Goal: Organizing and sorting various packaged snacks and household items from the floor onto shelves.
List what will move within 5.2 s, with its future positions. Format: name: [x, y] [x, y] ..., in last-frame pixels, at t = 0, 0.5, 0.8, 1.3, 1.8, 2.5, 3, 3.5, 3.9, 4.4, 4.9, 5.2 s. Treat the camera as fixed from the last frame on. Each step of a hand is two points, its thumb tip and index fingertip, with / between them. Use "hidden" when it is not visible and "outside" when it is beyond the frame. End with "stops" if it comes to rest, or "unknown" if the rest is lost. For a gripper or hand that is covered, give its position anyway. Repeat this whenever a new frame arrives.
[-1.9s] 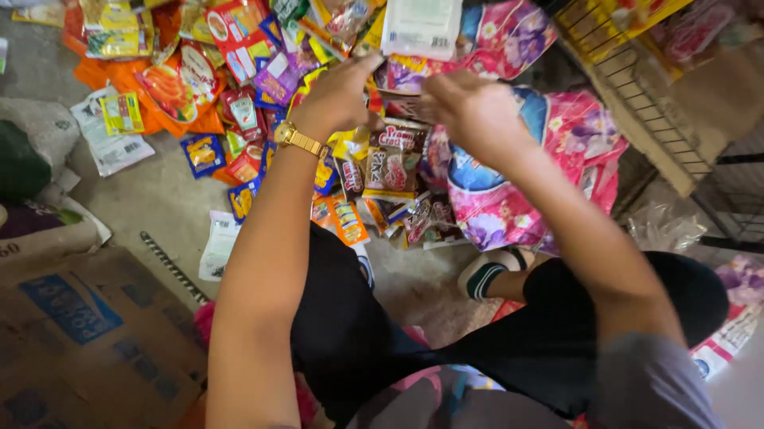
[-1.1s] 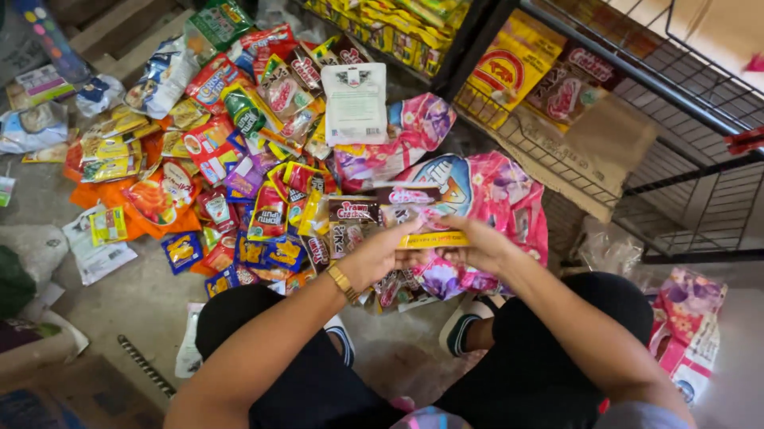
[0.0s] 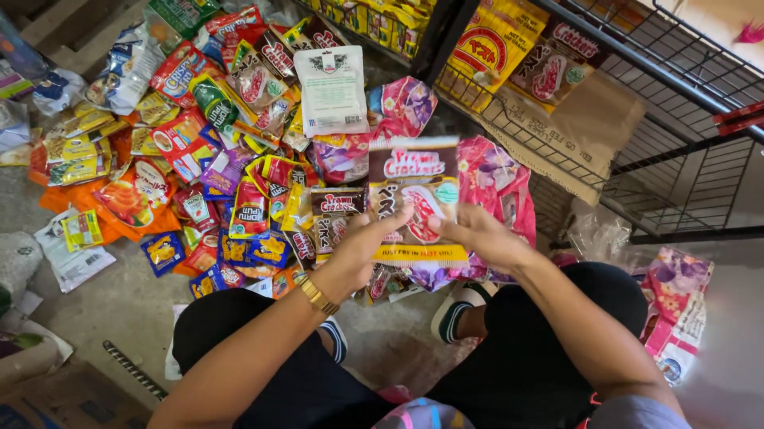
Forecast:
brown Prawn Crackers packet: [415, 200] [412, 208] [410, 205] [444, 200] [603, 88] [562, 83] [542, 111] stops
brown Prawn Crackers packet: [382, 284] [382, 284] [382, 284] [382, 284] [382, 284] [382, 284] [382, 284] [382, 284] [400, 268] [368, 276] [403, 238] [425, 216]
left hand: [407, 212]/[411, 206] [403, 221]/[405, 218] [402, 219]/[405, 218] [434, 221]/[437, 212] [533, 135]/[535, 123] [534, 123]/[528, 121] [512, 150]/[514, 131] [363, 269]/[361, 263] [366, 257]/[362, 241] [355, 235]/[350, 217] [373, 275]/[388, 227] [400, 245]/[394, 217]
right hand: [436, 220]/[426, 221] [435, 222]/[424, 227] [433, 221]/[423, 226] [458, 208]/[456, 183] [619, 100]/[636, 82] [569, 105]/[584, 98] [576, 116]/[595, 108] [392, 256]/[393, 254] [392, 303]/[384, 290] [383, 285]/[377, 278] [424, 210]/[425, 208] [467, 199]/[448, 185]

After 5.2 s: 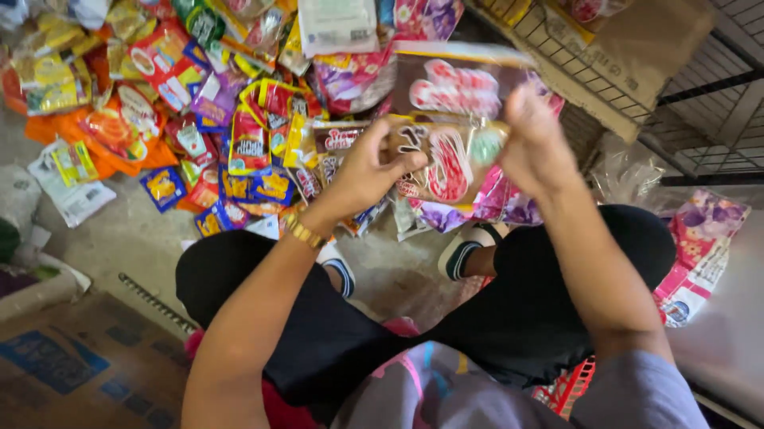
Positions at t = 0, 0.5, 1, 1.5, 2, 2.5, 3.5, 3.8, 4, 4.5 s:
brown Prawn Crackers packet: [454, 125] [435, 117] [434, 127] [426, 131] [431, 135] [422, 144] [432, 145] [443, 140] [491, 99] outside
left hand: [422, 159]/[416, 129] [422, 156]/[420, 127] [428, 167]/[426, 157] [414, 165]/[409, 146] [425, 178]/[417, 151] [413, 160]/[410, 155] [415, 170]/[420, 168] [428, 166]/[430, 156] [449, 149]/[451, 134] [547, 50]/[570, 26]
right hand: [507, 101]/[483, 86] [463, 141]/[446, 137] [452, 148]/[450, 131] [443, 177]/[433, 154] [445, 183]/[444, 159] [444, 159]/[437, 149] [453, 156]/[442, 153] [470, 157]/[461, 148] [529, 118]/[526, 92] [645, 15]/[662, 19]

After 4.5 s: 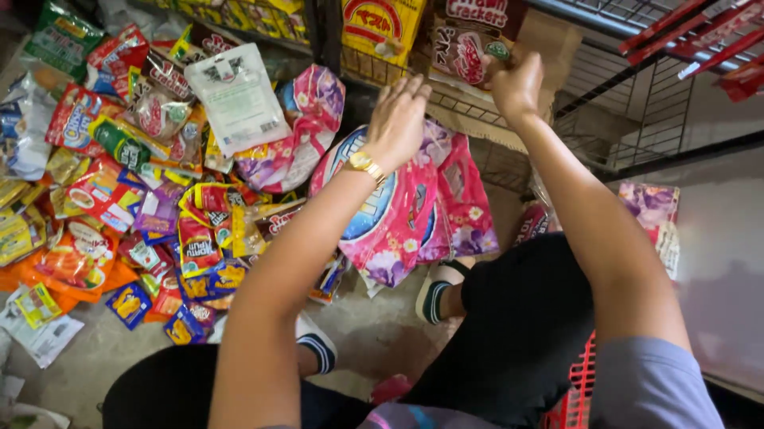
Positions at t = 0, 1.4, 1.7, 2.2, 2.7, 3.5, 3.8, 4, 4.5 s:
brown Prawn Crackers packet: [472, 42] [458, 44] [431, 91] stops
brown Prawn Crackers packet: [282, 223] [282, 223] [282, 223] [282, 223] [277, 266] [267, 294] [283, 290] [293, 259] [310, 288]
left hand: [412, 112]/[423, 87] [445, 109]/[440, 79] [338, 197]/[337, 166] [193, 294]/[195, 289] [202, 285]/[202, 279] [219, 266]/[217, 260] [213, 264]/[212, 260] [212, 278]/[193, 261] [274, 309]/[288, 302]
right hand: [489, 58]/[506, 57] [468, 76]/[487, 62] [462, 88]/[484, 69] [325, 229]/[340, 223] [291, 277]/[307, 264] [266, 319]/[263, 299] [299, 310]/[305, 306] [307, 295]/[311, 292] [309, 309]/[304, 302]

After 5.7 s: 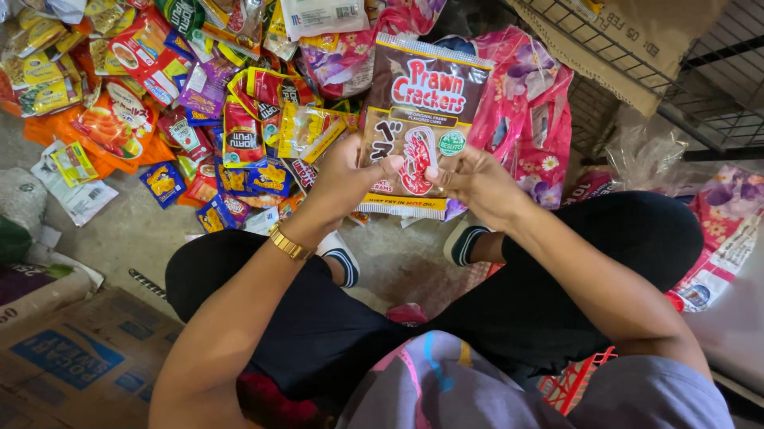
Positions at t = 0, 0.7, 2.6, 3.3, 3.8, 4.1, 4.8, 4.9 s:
brown Prawn Crackers packet: [420, 129] [548, 30] hidden hidden [582, 3] stops
brown Prawn Crackers packet: [355, 188] [355, 188] [355, 188] [359, 199] [326, 164] [372, 79] [402, 118] [391, 127]
left hand: [399, 160]/[396, 148] [490, 43]/[485, 31] [359, 107]/[367, 82] [323, 154]/[322, 147] [309, 135]/[301, 131] [372, 169]/[351, 163] [384, 151]/[389, 136] [383, 156]/[381, 139]
right hand: [433, 173]/[438, 167] [554, 55]/[566, 3] [546, 32]/[558, 46] [356, 175]/[356, 170] [342, 165]/[342, 138] [415, 83]/[417, 69] [426, 178]/[429, 138] [431, 178]/[422, 148]

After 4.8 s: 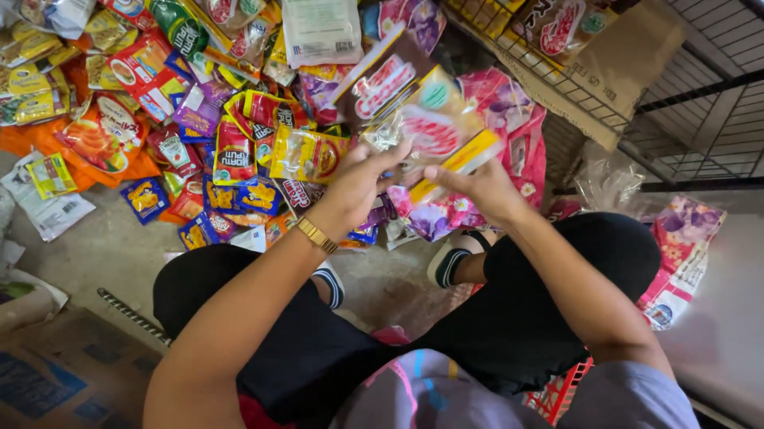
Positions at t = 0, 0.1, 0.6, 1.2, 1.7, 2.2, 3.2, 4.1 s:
brown Prawn Crackers packet: [415, 117] [405, 125] [420, 154] [424, 146] [423, 160] [442, 118] [445, 142] [545, 101]
left hand: [399, 144]/[401, 133] [396, 150]/[393, 137] [401, 159]/[404, 164] [404, 162]/[406, 169] [401, 167]/[397, 169] [417, 188]/[416, 176] [415, 190]/[414, 168] [474, 105]/[484, 93]
right hand: [434, 168]/[437, 136] [438, 168]/[430, 146] [444, 165]/[433, 172] [450, 169]/[435, 181] [450, 163]/[440, 183] [449, 173]/[439, 159] [443, 187]/[439, 165] [536, 120]/[529, 107]

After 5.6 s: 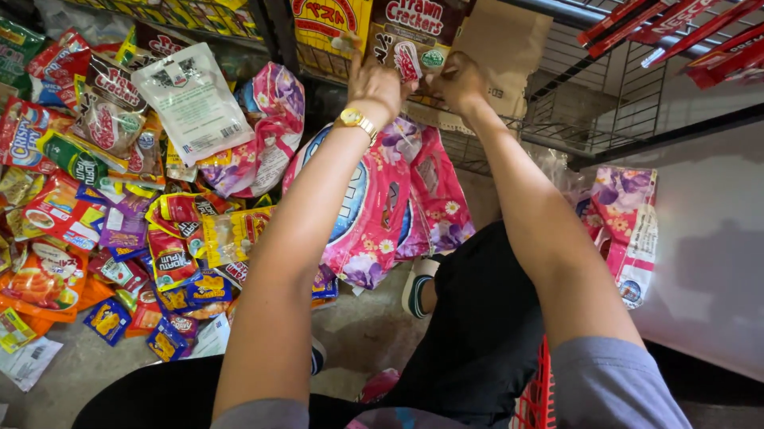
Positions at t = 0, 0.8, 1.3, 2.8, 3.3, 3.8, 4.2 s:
brown Prawn Crackers packet: [412, 48] hidden hidden [405, 62] stops
brown Prawn Crackers packet: [236, 273] [236, 273] [236, 273] [236, 273] [238, 252] [242, 216] [261, 210]
small orange and purple sachet: [325, 281] [325, 281] [325, 281] [317, 311] [324, 307] stops
right hand: [428, 80]/[441, 73] [452, 78]/[462, 74] [408, 120]/[414, 106] [258, 297]/[247, 290] [227, 319]/[209, 308] [218, 220]/[229, 215] [278, 211]/[289, 191]

